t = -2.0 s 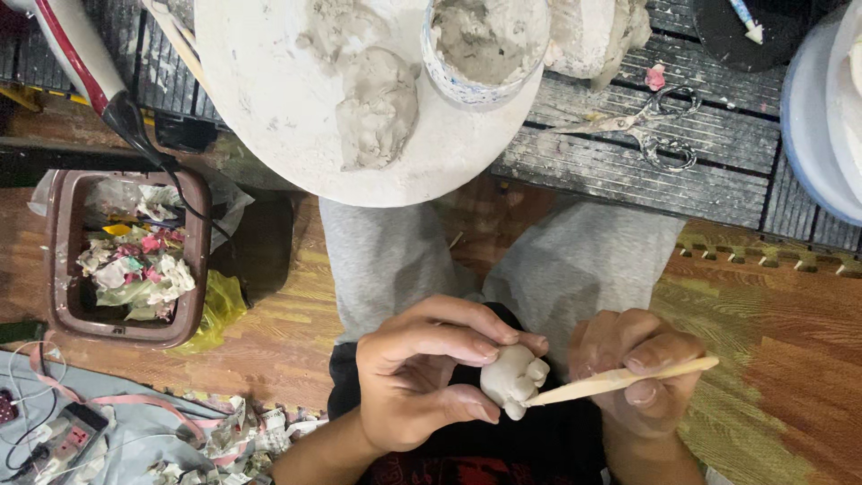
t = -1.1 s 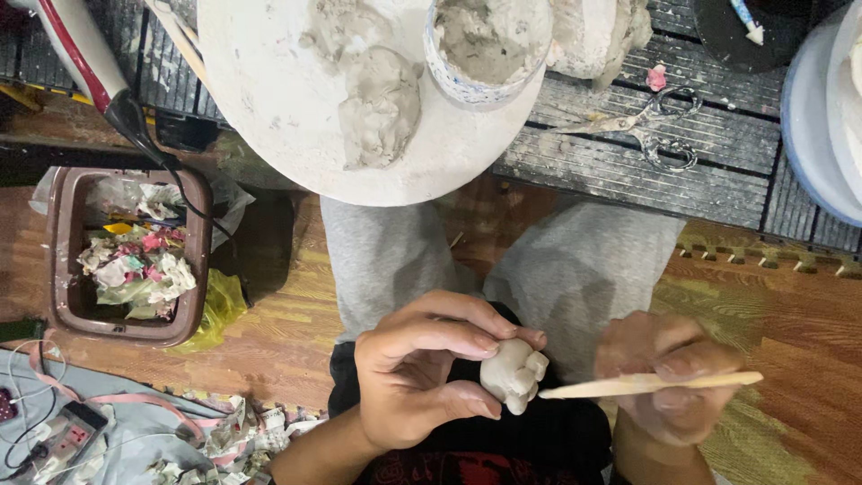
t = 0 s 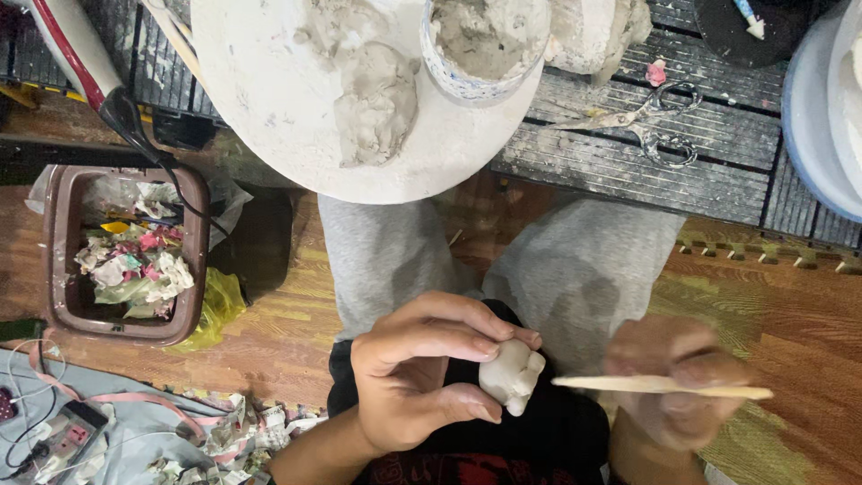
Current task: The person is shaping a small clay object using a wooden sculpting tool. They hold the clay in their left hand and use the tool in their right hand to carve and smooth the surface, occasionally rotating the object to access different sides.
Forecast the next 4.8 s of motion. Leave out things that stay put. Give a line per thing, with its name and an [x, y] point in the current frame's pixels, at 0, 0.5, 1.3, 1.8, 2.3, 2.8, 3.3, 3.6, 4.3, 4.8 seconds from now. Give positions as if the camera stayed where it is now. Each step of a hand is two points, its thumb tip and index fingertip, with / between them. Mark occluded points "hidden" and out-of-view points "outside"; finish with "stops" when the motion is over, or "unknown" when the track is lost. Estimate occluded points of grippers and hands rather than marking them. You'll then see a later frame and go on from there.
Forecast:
wooden sculpting knife: [661, 387] [725, 439] [640, 476] [647, 468] [663, 462] [676, 462] [657, 469] [683, 457] [681, 463] [707, 450]
left hand: [490, 414]/[494, 350] [500, 413]/[508, 352] [508, 423]/[510, 355] [505, 427]/[508, 359] [495, 422]/[506, 356] [507, 434]/[509, 368] [511, 438]/[505, 377] [511, 441]/[505, 378] [517, 446]/[509, 393] [512, 434]/[504, 374]
right hand: [678, 404]/[680, 382] [731, 433]/[726, 431] [638, 482]/[651, 462] [647, 478]/[665, 453] [687, 473]/[677, 447] [695, 473]/[687, 446] [672, 479]/[678, 454] [698, 473]/[690, 443] [702, 466]/[696, 440] [692, 465]/[703, 432]

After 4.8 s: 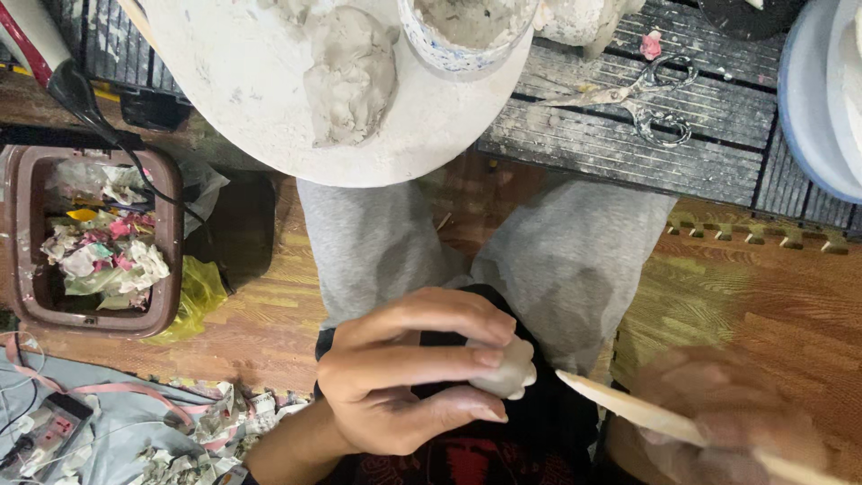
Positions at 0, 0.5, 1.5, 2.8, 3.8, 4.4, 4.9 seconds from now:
wooden sculpting knife: [694, 432] [620, 451] [613, 467] [647, 373] [637, 433] [618, 443] [632, 441]
left hand: [499, 423]/[491, 363] [499, 416]/[484, 344] [499, 419]/[479, 346] [501, 437]/[484, 373] [494, 432]/[476, 352] [505, 423]/[482, 349] [494, 418]/[474, 344]
right hand: [678, 446]/[690, 415] [620, 454]/[628, 455] [616, 447]/[617, 441] [674, 354]/[640, 366] [637, 458]/[646, 435] [639, 465]/[637, 447] [653, 467]/[649, 448]

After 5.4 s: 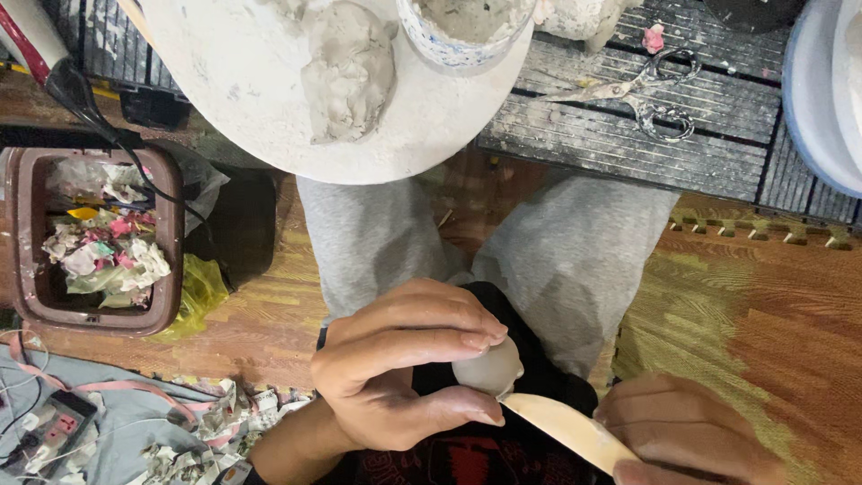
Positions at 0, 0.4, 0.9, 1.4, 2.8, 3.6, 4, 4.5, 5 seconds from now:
small gray clay figurine: [489, 365] [488, 367] [487, 368] [488, 370] [489, 342] [508, 365] [475, 279] [463, 297] [456, 275]
wooden sculpting knife: [609, 454] [622, 445] [615, 451] [615, 458] [642, 421] [628, 454] [736, 281] outside [630, 173]
left hand: [498, 423]/[475, 339] [498, 420]/[477, 333] [499, 427]/[478, 330] [502, 425]/[481, 328] [467, 327]/[487, 319] [481, 387]/[488, 359] [444, 273]/[475, 239] [442, 280]/[469, 274] [430, 257]/[459, 250]
right hand: [618, 478]/[602, 453] [641, 477]/[629, 448] [636, 483]/[619, 458] [636, 474]/[617, 454] [681, 435]/[678, 411] [642, 472]/[653, 438] [729, 291]/[760, 267] outside [627, 187]/[628, 161]

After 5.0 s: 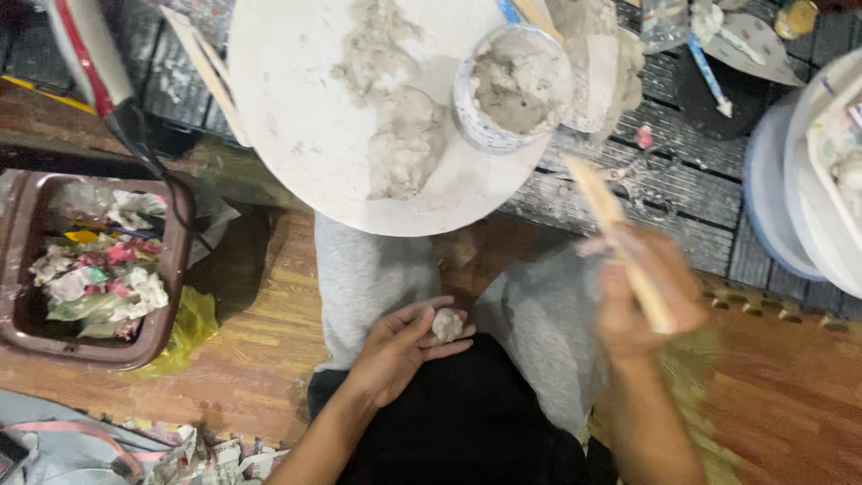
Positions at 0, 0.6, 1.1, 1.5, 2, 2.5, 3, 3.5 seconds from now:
wooden sculpting knife: [620, 242] [495, 207] [503, 218] [479, 190] [656, 135] [587, 87] [589, 88] [664, 158]
left hand: [426, 305]/[451, 299] [428, 308]/[456, 297] [431, 317]/[456, 304] [411, 309]/[442, 308] [415, 310]/[444, 302] [422, 325]/[447, 308] [426, 328]/[449, 312] [432, 333]/[448, 305]
right hand: [618, 255]/[618, 232] [500, 224]/[498, 186] [517, 233]/[504, 203] [507, 190]/[483, 184] [663, 140]/[656, 124] [583, 86]/[591, 65] [586, 89]/[594, 62] [688, 184]/[675, 150]

